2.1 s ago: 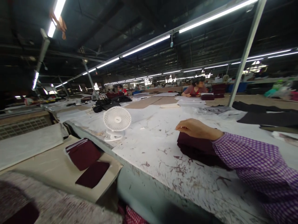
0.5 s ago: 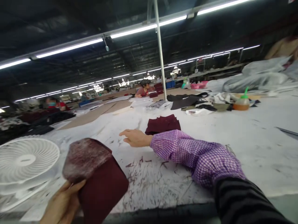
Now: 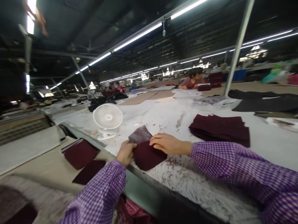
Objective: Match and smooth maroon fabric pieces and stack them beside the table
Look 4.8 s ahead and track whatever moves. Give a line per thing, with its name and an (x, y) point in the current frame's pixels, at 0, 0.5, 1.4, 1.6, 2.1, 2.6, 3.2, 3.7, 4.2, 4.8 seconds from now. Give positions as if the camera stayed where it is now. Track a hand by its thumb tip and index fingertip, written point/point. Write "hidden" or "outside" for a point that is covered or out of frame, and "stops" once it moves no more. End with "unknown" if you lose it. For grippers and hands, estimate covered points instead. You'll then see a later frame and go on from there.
maroon fabric piece: hidden hidden (153, 169) (154, 171) (170, 131) (169, 191) (172, 185) (173, 179) (175, 180) (172, 181)
left hand: (139, 144)/(137, 139) (150, 176)/(149, 160) (152, 168)/(156, 163) (153, 171)/(151, 159) (155, 170)/(158, 167) (153, 162)/(150, 153) (159, 155)/(160, 151) (163, 153)/(168, 151) (164, 154)/(169, 153) (153, 161)/(158, 163)
right hand: (155, 146)/(151, 147) (156, 150)/(153, 150) (160, 168)/(165, 168) (160, 168)/(166, 170) (174, 123)/(179, 126) (165, 168)/(165, 168) (172, 158)/(162, 148) (173, 151)/(166, 145) (173, 149)/(166, 148) (177, 152)/(167, 156)

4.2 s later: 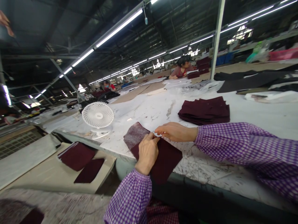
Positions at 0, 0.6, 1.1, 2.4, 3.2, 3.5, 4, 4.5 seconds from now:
maroon fabric piece: (164, 160) (163, 160) (164, 161) (162, 161) (162, 160) (164, 155) (198, 109) (198, 110)
left hand: (156, 141)/(161, 140) (146, 149)/(151, 150) (146, 150)/(151, 149) (139, 153)/(143, 155) (134, 154)/(136, 152) (154, 173)/(144, 154) (149, 160)/(149, 157) (143, 150)/(143, 153)
right hand: (164, 135)/(157, 136) (167, 137)/(159, 143) (166, 141)/(151, 147) (158, 146)/(145, 153) (149, 151)/(141, 147) (153, 143)/(157, 139) (194, 98)/(192, 97) (151, 145)/(152, 146)

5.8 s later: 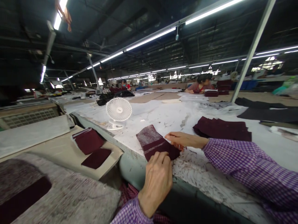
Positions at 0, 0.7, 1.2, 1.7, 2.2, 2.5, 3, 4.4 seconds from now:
maroon fabric piece: (162, 151) (169, 163) (170, 164) (170, 164) (169, 163) (170, 163) (169, 164) (201, 127)
left hand: (171, 163)/(173, 165) (164, 143)/(168, 143) (165, 143)/(169, 146) (167, 146)/(168, 148) (157, 147)/(160, 150) (155, 150)/(158, 150) (152, 150)/(154, 151) (168, 164)/(159, 153)
right hand: (167, 139)/(165, 140) (175, 145)/(172, 143) (177, 147)/(173, 149) (175, 143)/(169, 143) (176, 146)/(167, 147) (178, 146)/(165, 147) (173, 147)/(157, 149) (205, 117)/(206, 122)

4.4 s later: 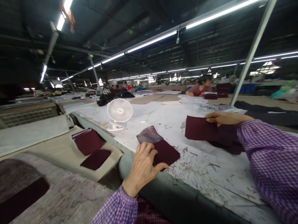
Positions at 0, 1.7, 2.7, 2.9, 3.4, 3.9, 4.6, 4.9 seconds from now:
maroon fabric piece: (201, 129) (212, 132) stops
maroon fabric piece: hidden (122, 133) (169, 163) (169, 163) (169, 163) (167, 163) (162, 165) (161, 166)
left hand: (169, 166)/(160, 155) (123, 137)/(124, 138) (161, 145)/(165, 145) (162, 145)/(165, 146) (162, 146)/(165, 147) (155, 148)/(159, 149) (145, 152)/(149, 154) (140, 151)/(145, 149)
right hand: (205, 120)/(207, 124) (161, 148)/(159, 145) (174, 147)/(169, 148) (174, 147)/(169, 149) (174, 147)/(166, 145) (171, 147)/(165, 149) (167, 148)/(151, 152) (161, 148)/(149, 151)

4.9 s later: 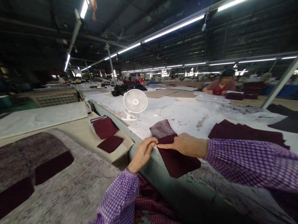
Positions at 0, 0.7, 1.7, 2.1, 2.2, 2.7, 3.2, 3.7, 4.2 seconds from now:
maroon fabric piece: (178, 161) (231, 134) (240, 134) stops
maroon fabric piece: hidden hidden (176, 146) (177, 142) (176, 141) (161, 134) (147, 127) (178, 157) (178, 157)
left hand: (154, 143)/(159, 141) (177, 156)/(175, 150) (171, 146)/(172, 152) (180, 145)/(176, 148) (177, 144)/(177, 146) unknown
right hand: (176, 143)/(162, 144) (239, 125)/(237, 122) (184, 144)/(180, 144) (182, 139)/(181, 144) (181, 140)/(181, 145) (173, 144)/(171, 140) (175, 138)/(171, 136) (181, 145)/(173, 129) (187, 143)/(182, 143)

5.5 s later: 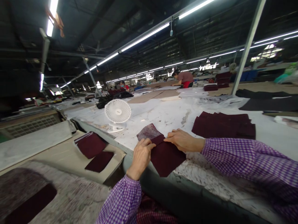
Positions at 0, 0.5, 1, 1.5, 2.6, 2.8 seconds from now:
left hand: (153, 146)/(157, 146) (154, 148)/(157, 148) (153, 147)/(158, 146) (148, 149)/(152, 148) (143, 149)/(146, 151) (143, 150)/(147, 147)
right hand: (173, 142)/(165, 143) (171, 141)/(161, 145) (162, 143)/(158, 148) (164, 145)/(156, 149) (161, 147)/(146, 152) (160, 150)/(151, 143)

